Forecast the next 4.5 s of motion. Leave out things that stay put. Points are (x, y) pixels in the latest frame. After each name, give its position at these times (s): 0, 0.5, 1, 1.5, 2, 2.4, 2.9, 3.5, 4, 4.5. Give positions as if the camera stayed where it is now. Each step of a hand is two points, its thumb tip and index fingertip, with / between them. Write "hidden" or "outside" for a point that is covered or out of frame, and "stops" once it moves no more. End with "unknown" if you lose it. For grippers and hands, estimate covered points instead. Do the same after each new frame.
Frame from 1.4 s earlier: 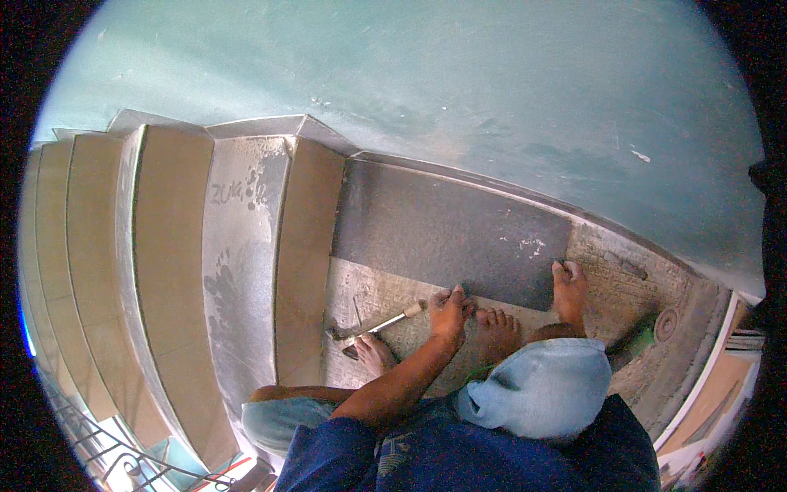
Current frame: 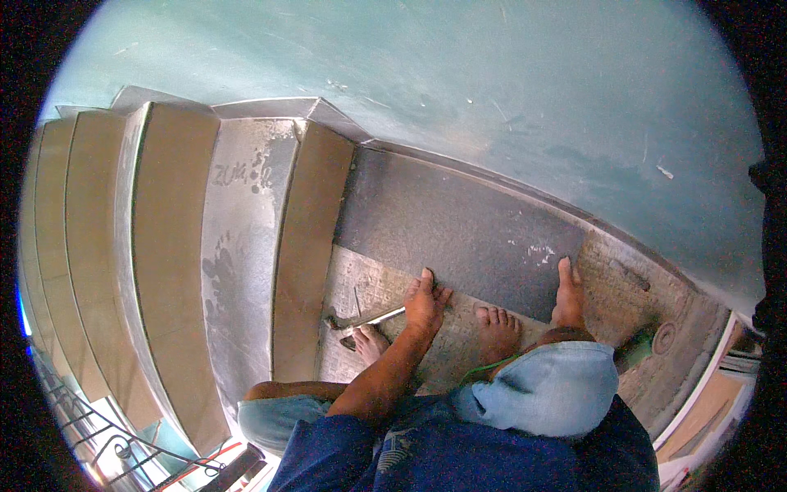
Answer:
left hand: (427, 272)/(431, 280) (431, 272)/(436, 280) (431, 274)/(435, 281) (425, 268)/(433, 273) (429, 270)/(435, 274) (424, 268)/(433, 271) (427, 269)/(434, 274) (424, 268)/(433, 273) (431, 271)/(433, 277) (351, 177)/(350, 165)

